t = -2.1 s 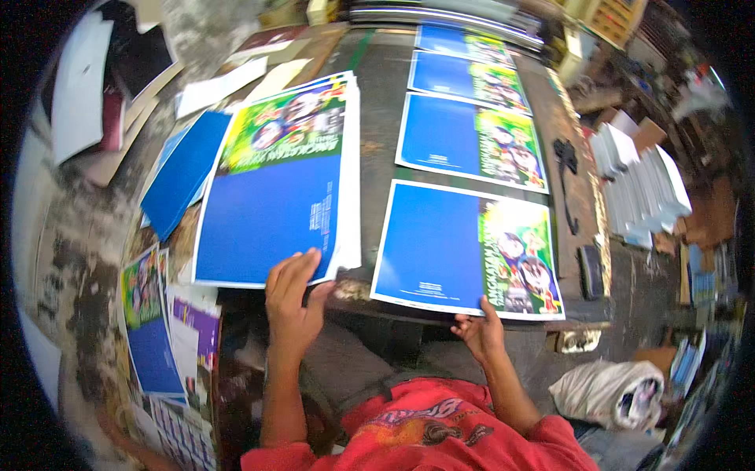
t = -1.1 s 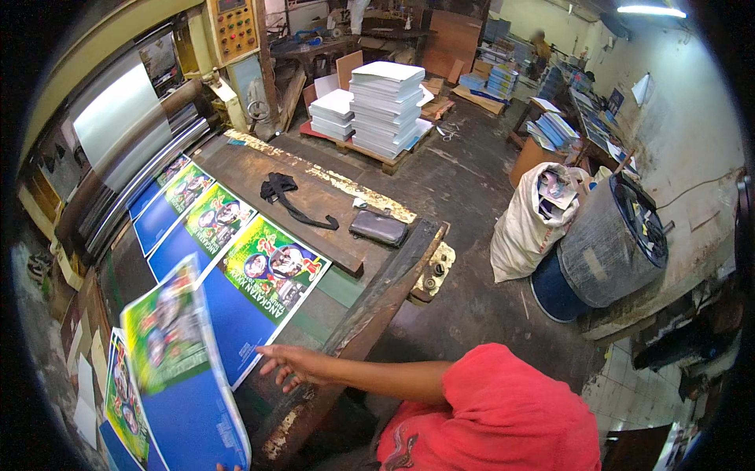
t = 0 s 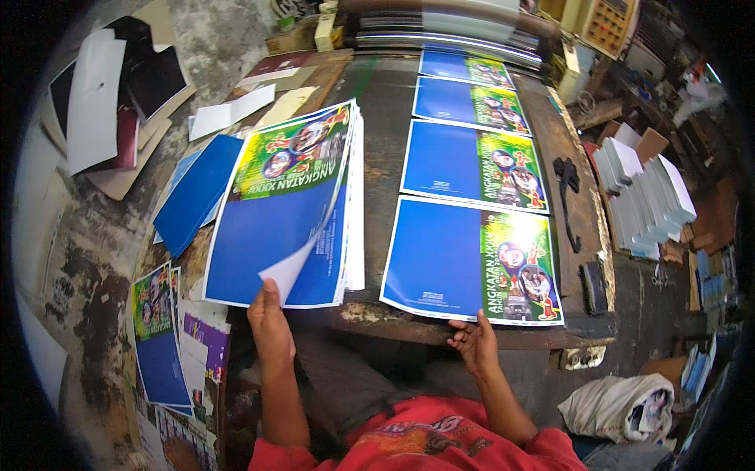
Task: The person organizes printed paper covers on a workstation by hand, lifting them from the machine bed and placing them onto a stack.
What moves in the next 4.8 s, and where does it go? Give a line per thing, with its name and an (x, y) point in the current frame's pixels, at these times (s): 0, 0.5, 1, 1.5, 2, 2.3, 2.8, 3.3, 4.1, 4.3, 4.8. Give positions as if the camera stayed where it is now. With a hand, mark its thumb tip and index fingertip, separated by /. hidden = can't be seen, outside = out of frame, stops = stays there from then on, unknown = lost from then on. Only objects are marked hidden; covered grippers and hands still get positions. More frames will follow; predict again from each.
blue and green printed cover: (474, 259) (467, 87) stops
blue and green printed cover: hidden hidden (591, 357) (523, 263) (511, 240) (524, 88) stops
blue and green printed cover: (281, 206) (420, 262) (483, 311) (491, 319) (491, 320) (484, 300) (474, 322) (477, 312) (449, 246) stops
left hand: (266, 280)/(282, 270) (384, 373)/(380, 365) (394, 336)/(402, 351) (388, 345)/(402, 358) (389, 345)/(398, 358) (395, 319)/(407, 329) (376, 372)/(355, 344) (334, 311)/(320, 293) (274, 307)/(291, 293) (302, 295)/(306, 296) (333, 315)/(326, 299)
right hand: (485, 311)/(461, 317) (509, 319)/(478, 304) (469, 407)/(455, 381) (456, 363)/(439, 362) (489, 329)/(475, 322) (487, 338)/(475, 330) (472, 369)/(455, 375) (478, 361)/(455, 367) (407, 174)/(388, 163) (323, 103)/(317, 111) (358, 143)/(372, 124)

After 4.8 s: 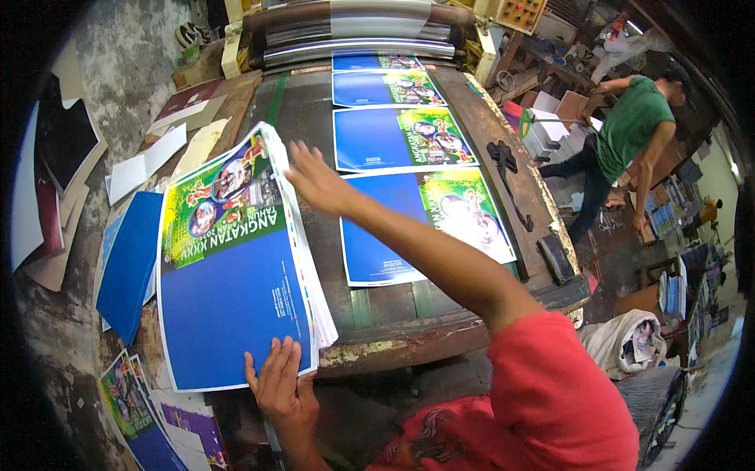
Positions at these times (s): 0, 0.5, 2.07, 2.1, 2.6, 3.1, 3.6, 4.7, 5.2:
blue and green printed cover: (425, 224) (431, 202) (437, 71) stops
blue and green printed cover: (230, 265) (211, 262) (445, 225) (447, 224) (481, 120) stops
blue and green printed cover: hidden hidden (257, 290) (278, 293) (482, 309) (479, 283) (468, 245) (521, 125) (521, 125)
blue and green printed cover: hidden hidden hidden hidden (234, 269) (240, 274) (257, 263) (477, 306) (486, 236)
blue and green printed cover: hidden hidden hidden hidden hidden hidden hidden (256, 295) (384, 311)
left hand: (309, 363)/(296, 349) (208, 373)/(225, 358) (294, 373)/(293, 361) (310, 372)/(308, 361) (343, 372)/(303, 340) (307, 355)/(299, 342) (298, 364)/(299, 351) (307, 358)/(295, 346) (352, 383)/(350, 371)
right hand: (282, 171)/(293, 146) (443, 218)/(436, 216) (438, 263)/(426, 267) (439, 262)/(427, 266) (447, 334)/(437, 341) (445, 309)/(430, 319) (445, 283)/(428, 287) (457, 334)/(433, 349) (471, 325)/(453, 320)

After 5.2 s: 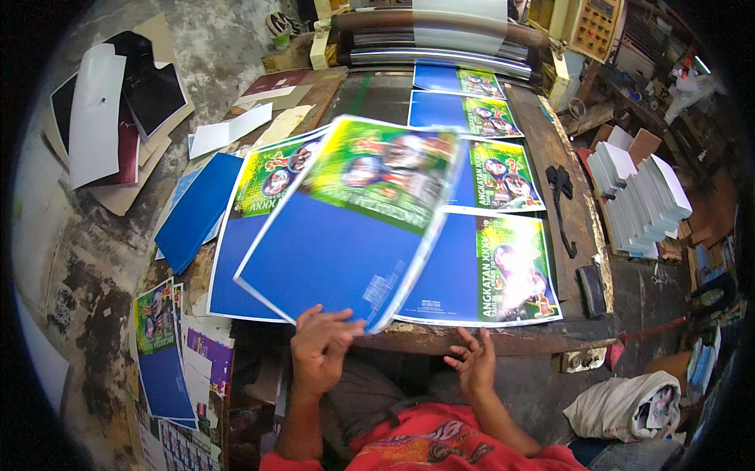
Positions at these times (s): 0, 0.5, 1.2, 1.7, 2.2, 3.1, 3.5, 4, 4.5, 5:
blue and green printed cover: (348, 218) (470, 313) (479, 324) (479, 285) (462, 167) stops
blue and green printed cover: hidden (283, 218) (288, 223) (288, 222) (321, 215) (473, 321) (478, 287) (472, 260) stops
blue and green printed cover: hidden hidden hidden hidden hidden (295, 225) (295, 225) (295, 225) (340, 236) (468, 309)
left hand: (353, 336)/(357, 329) (347, 324)/(325, 294) (326, 307)/(320, 300) (320, 320)/(319, 308) (321, 328)/(327, 321) outside outside (338, 465)/(345, 421) (358, 347)/(357, 328) (341, 325)/(329, 293)
right hand: (489, 332)/(476, 324) (462, 356)/(451, 364) (462, 372)/(443, 379) (473, 332)/(451, 337) (478, 324)/(469, 313) (459, 370)/(441, 373) (469, 336)/(446, 340) (480, 327)/(473, 315) (446, 369)/(443, 325) (462, 361)/(451, 362)

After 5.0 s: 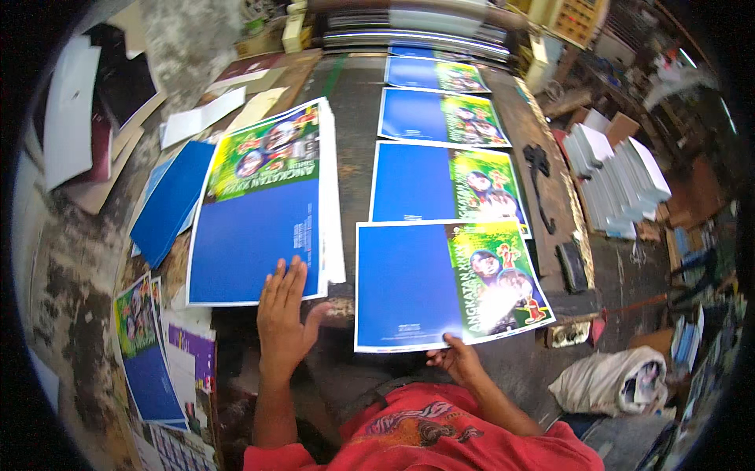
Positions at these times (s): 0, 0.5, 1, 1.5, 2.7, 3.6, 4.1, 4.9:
blue and green printed cover: (446, 185) (446, 185) (446, 185) (448, 133) (479, 53) stops
blue and green printed cover: (448, 283) (452, 274) (444, 72) stops
blue and green printed cover: (260, 206) (268, 205) (270, 199) (285, 181) (441, 241) (458, 204) (463, 120) (463, 120)
blue and green printed cover: hidden hidden hidden hidden (258, 201) (287, 197) (457, 278) (460, 245)
left hand: (324, 303)/(308, 270) (311, 301)/(300, 284) (287, 296)/(276, 278) (300, 311)/(284, 291) (332, 309)/(312, 275) (321, 311)/(319, 300) (327, 305)/(313, 276) (307, 297)/(301, 282)
right hand: (449, 335)/(437, 336) (450, 322)/(431, 326) (451, 291)/(443, 280) (442, 129)/(460, 126) (451, 286)/(440, 290) (465, 255)/(455, 256) (453, 325)/(441, 328) (457, 310)/(454, 299)

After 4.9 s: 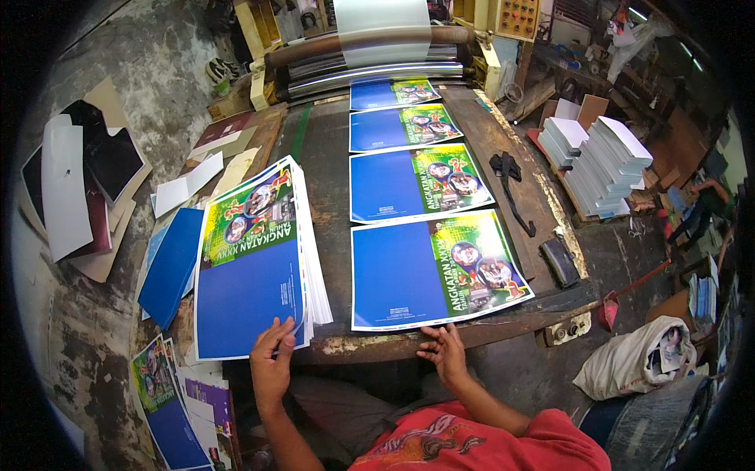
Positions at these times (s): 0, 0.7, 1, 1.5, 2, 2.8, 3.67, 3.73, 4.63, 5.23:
blue and green printed cover: (436, 268) (422, 205) stops
blue and green printed cover: (248, 261) (308, 253) (423, 290) (442, 308) (451, 304) (421, 215) stops
blue and green printed cover: hidden hidden (252, 262) (255, 262) (264, 301) (423, 351) (443, 332) (443, 331) (434, 286) (430, 251)
blue and green printed cover: hidden hidden hidden hidden hidden (265, 338) (263, 338) (263, 337) (432, 343) (455, 355)
left hand: (295, 337)/(289, 325) (312, 356)/(319, 352) (353, 381)/(333, 346) (295, 336)/(291, 325) (290, 369)/(280, 354) (374, 425)/(362, 405) (317, 395)/(307, 381) (315, 394)/(306, 381) (399, 431)/(388, 411) (373, 273)/(355, 276)
right hand: (444, 329)/(441, 319) (441, 324)/(428, 316) (444, 331)/(435, 334) (443, 353)/(428, 359) (433, 355)/(428, 344) (446, 373)/(436, 376) (451, 370)/(431, 376) (451, 369)/(433, 371) (448, 376)/(439, 381) (442, 400)/(427, 403)

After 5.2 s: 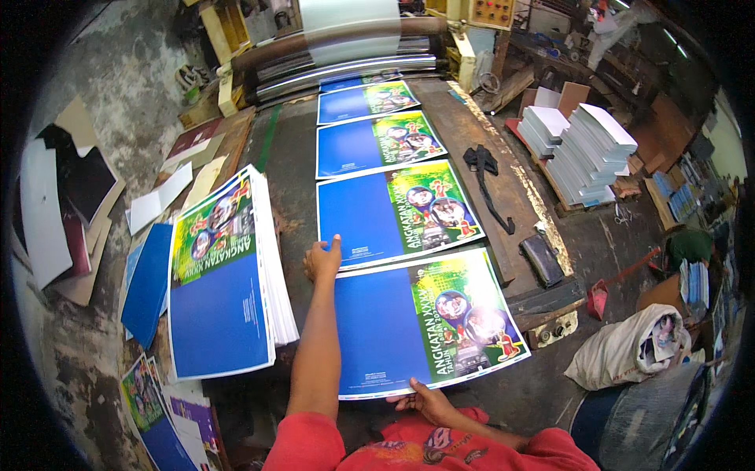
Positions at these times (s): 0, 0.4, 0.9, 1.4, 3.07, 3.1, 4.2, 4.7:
blue and green printed cover: (398, 214) (385, 194) stops
blue and green printed cover: (425, 324) (422, 298) (403, 278) (404, 247) (379, 172) stops
blue and green printed cover: (217, 280) (217, 280) (217, 280) (217, 280) (399, 267) (398, 266) (373, 206) (373, 206)
blue and green printed cover: hidden hidden hidden hidden (196, 276) (201, 273) (414, 311) (409, 274)
left hand: (339, 240)/(322, 246) (377, 243)/(360, 220) outside (277, 363)/(264, 344) (204, 356)/(216, 345) (221, 358)/(229, 348) (270, 360)/(257, 342) (259, 357)/(252, 340)
right hand: (413, 378)/(397, 382) (413, 356)/(397, 360) (414, 348)/(419, 327) (389, 259)/(394, 236) (428, 310)/(410, 316) (428, 311)/(411, 315) (423, 356)/(402, 369) (415, 316)/(392, 328)

